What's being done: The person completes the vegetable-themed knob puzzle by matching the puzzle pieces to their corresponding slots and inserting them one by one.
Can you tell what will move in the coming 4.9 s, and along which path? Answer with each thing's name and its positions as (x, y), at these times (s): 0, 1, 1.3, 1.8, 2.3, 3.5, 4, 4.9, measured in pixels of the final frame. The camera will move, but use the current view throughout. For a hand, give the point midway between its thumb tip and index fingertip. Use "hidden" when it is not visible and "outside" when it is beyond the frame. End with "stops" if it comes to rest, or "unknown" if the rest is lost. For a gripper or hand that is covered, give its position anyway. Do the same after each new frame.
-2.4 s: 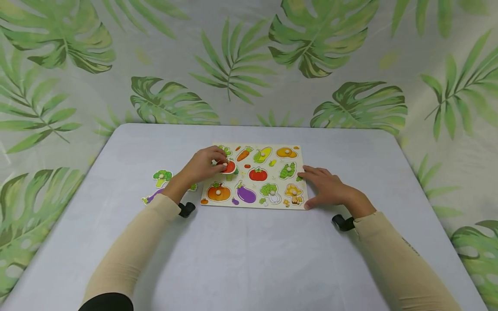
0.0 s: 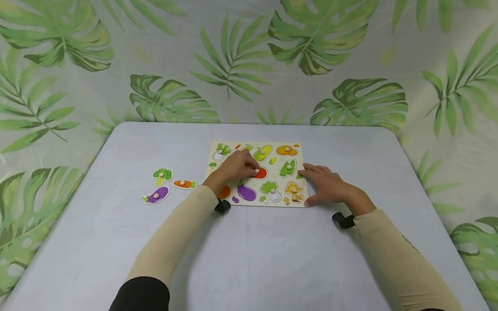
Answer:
orange carrot puzzle piece: (184, 184) (184, 184) (184, 184) (184, 184) (184, 185) (184, 184) (198, 164) (228, 155)
left hand: (262, 171) (254, 174) (246, 174) (204, 179) (186, 185) (188, 185) (202, 166) (232, 155)

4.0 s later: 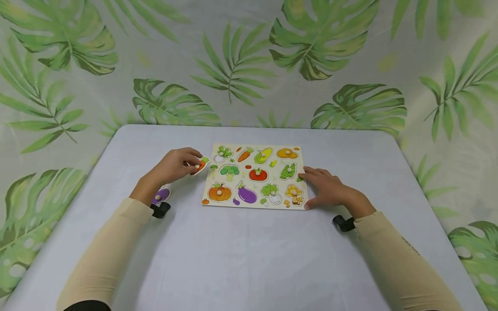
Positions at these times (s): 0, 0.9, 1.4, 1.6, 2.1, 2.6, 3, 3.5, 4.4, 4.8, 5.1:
orange carrot puzzle piece: (200, 166) (229, 157) (243, 156) stops
left hand: (204, 168) (233, 157) (244, 155) (245, 155) (246, 155) (248, 155) (248, 155) (249, 155) (224, 167) (185, 168) (170, 172)

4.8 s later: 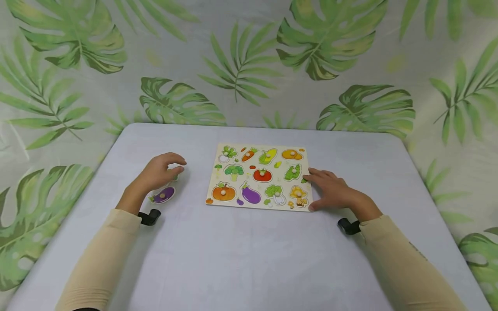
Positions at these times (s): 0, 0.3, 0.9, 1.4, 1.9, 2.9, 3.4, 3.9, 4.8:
green broccoli puzzle piece: (169, 176) (169, 176) (169, 176) (170, 176) (171, 174) (197, 166) (213, 169) (226, 170) (235, 171)
left hand: (189, 166) (175, 171) (174, 175) (173, 176) (174, 172) (201, 165) (216, 169) (228, 171) (237, 171)

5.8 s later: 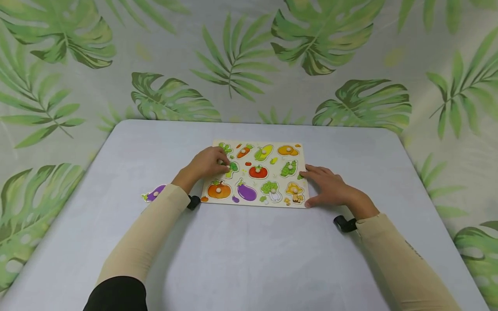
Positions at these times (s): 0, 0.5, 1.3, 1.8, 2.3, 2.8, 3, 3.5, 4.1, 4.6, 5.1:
purple eggplant puzzle piece: (155, 193) (155, 193) (155, 193) (155, 193) (158, 192) (160, 195) (159, 195) (164, 191) (190, 188) (209, 184) (232, 175)
left hand: (233, 169) (234, 169) (202, 164) (167, 182) (162, 195) (165, 195) (165, 195) (168, 190) (194, 188) (211, 184) (235, 175)

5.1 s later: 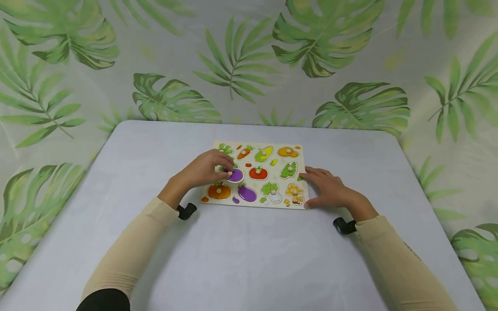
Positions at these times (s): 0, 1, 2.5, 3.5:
purple eggplant puzzle piece: (233, 175) (247, 171) (247, 193) (246, 194)
left hand: (235, 176) (250, 171) (250, 192) (250, 190)

